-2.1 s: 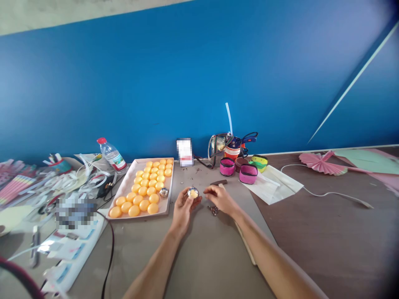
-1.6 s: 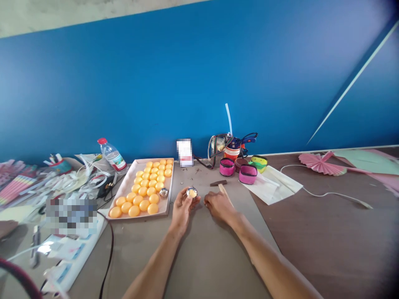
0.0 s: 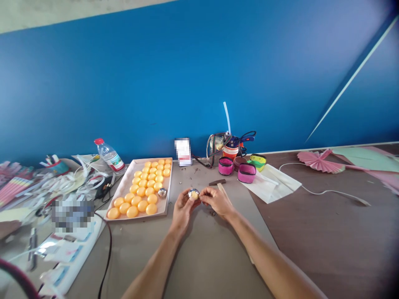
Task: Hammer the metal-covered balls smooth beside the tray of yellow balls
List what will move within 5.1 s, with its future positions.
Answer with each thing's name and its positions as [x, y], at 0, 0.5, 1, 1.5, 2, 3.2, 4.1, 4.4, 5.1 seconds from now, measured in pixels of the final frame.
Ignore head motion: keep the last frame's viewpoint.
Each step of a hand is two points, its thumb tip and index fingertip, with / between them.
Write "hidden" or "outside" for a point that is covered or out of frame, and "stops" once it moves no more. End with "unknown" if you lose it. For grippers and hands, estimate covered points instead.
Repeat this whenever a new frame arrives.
right hand: [200, 197]/[201, 198] [201, 198]/[202, 199] [203, 204]/[201, 201] [210, 207]/[210, 204] [207, 200]/[206, 203] [200, 199]/[200, 200] [203, 198]/[203, 198] [205, 211]/[204, 207] [201, 198]/[200, 196]

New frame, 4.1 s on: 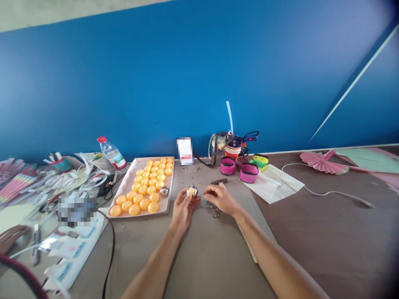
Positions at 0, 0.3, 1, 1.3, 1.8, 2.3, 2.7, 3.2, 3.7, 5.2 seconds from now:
hammer with wooden handle: [234, 213] [234, 213] [234, 213] [234, 213] [234, 213] [234, 213] [234, 213] [234, 213] [234, 213] [218, 215]
left hand: [192, 194]/[192, 190] [191, 193]/[190, 189] [193, 194]/[192, 190] [195, 195]/[195, 191] [196, 196]/[195, 192] [197, 196]/[196, 192] [193, 195]/[194, 190] [194, 196]/[193, 190] [194, 195]/[194, 192] [180, 189]/[188, 195]
right hand: [205, 197]/[205, 197] [207, 210]/[206, 206] [203, 197]/[202, 195] [203, 197]/[200, 198] [203, 198]/[199, 198] [202, 197]/[200, 200] [203, 196]/[202, 201] [202, 196]/[203, 198] [204, 192]/[205, 195] [206, 192]/[204, 197]

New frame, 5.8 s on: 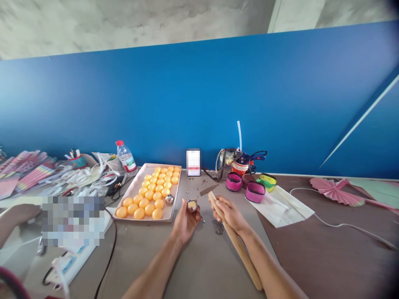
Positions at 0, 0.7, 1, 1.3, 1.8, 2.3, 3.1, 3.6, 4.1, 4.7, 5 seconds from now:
yellow ball covered with metal studs: [192, 206] [192, 212] [191, 213] [192, 214] [184, 206] [186, 207] [187, 207] [190, 203] [194, 205] [197, 204] [200, 206]
hammer with wooden handle: [228, 226] [222, 232] [222, 233] [221, 233] [234, 223] [233, 226] stops
left hand: [186, 199]/[196, 203] [185, 199]/[196, 207] [185, 199]/[196, 208] [186, 199]/[198, 209] [181, 199]/[185, 199] [181, 198]/[190, 203] [182, 198]/[190, 203] [183, 198]/[191, 196] [192, 203]/[193, 196] [199, 207]/[198, 198] [197, 205]/[200, 198]
right hand: [213, 202]/[209, 206] [209, 206]/[207, 211] [210, 205]/[206, 210] [209, 206]/[207, 211] [223, 199]/[222, 205] [225, 203]/[221, 205] [218, 218]/[213, 220] [219, 220]/[217, 220] [213, 210]/[214, 211] [208, 207]/[209, 207] [206, 209]/[207, 210]

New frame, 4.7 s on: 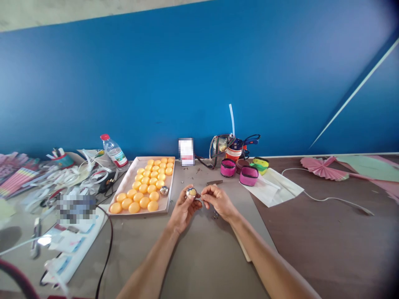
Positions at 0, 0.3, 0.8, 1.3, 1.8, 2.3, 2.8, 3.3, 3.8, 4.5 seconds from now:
left hand: [193, 196]/[192, 187] [191, 194]/[194, 187] [193, 195]/[196, 192] [193, 195]/[198, 194] [194, 195]/[198, 195] [191, 194]/[198, 196] [186, 190]/[192, 190] [187, 191]/[193, 191] stops
right hand: [202, 196]/[203, 195] [201, 197]/[202, 198] [201, 197]/[201, 199] [200, 198]/[201, 201] [200, 199]/[202, 199] [204, 193]/[205, 196] [217, 204]/[214, 203] [213, 205]/[213, 206] [211, 207]/[208, 207] [204, 194]/[202, 193]

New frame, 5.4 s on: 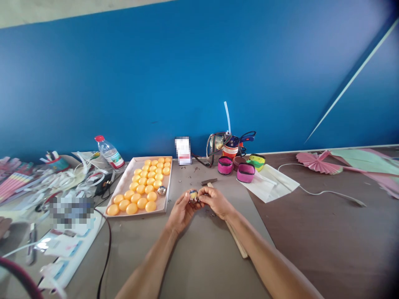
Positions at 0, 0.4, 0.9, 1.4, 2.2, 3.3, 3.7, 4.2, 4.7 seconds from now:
yellow ball covered with metal studs: [194, 197] [195, 196] [184, 192] [184, 191] [193, 196] [196, 198] [197, 199] [190, 194] [189, 193]
left hand: [191, 194]/[197, 192] [193, 196]/[197, 192] [179, 188]/[185, 187] [179, 188]/[185, 187] [189, 193]/[194, 191] [192, 196]/[199, 194] [194, 196]/[200, 195] [185, 191]/[193, 189] [184, 190]/[192, 189]
right hand: [198, 197]/[200, 198] [198, 198]/[202, 197] [202, 210]/[198, 207] [201, 206]/[199, 210] [203, 190]/[202, 190] [201, 195]/[204, 196] [200, 195]/[205, 196] [204, 208]/[199, 207] [203, 212]/[199, 211]

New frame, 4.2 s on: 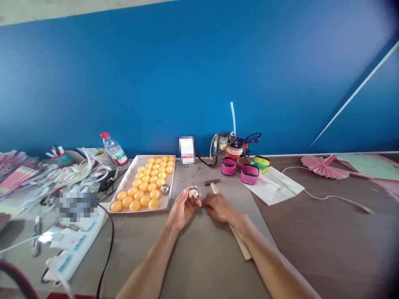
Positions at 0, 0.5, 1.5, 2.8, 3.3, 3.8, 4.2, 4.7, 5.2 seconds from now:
yellow ball covered with metal studs: [193, 194] [193, 193] [183, 190] [194, 194] [195, 195] [196, 195] [195, 196] [193, 193] [191, 193]
left hand: [188, 190]/[196, 188] [187, 189]/[195, 188] [178, 186]/[184, 185] [191, 191]/[194, 189] [193, 194]/[196, 190] [195, 195]/[197, 191] [195, 196]/[197, 191] [188, 191]/[193, 188] [186, 190]/[193, 188]
right hand: [207, 208]/[202, 207] [206, 212]/[202, 210] [197, 211]/[189, 204] [203, 193]/[202, 193] [201, 197]/[201, 197] [202, 198]/[203, 197] [202, 198]/[204, 198] [204, 198]/[201, 197] [199, 206]/[198, 206]

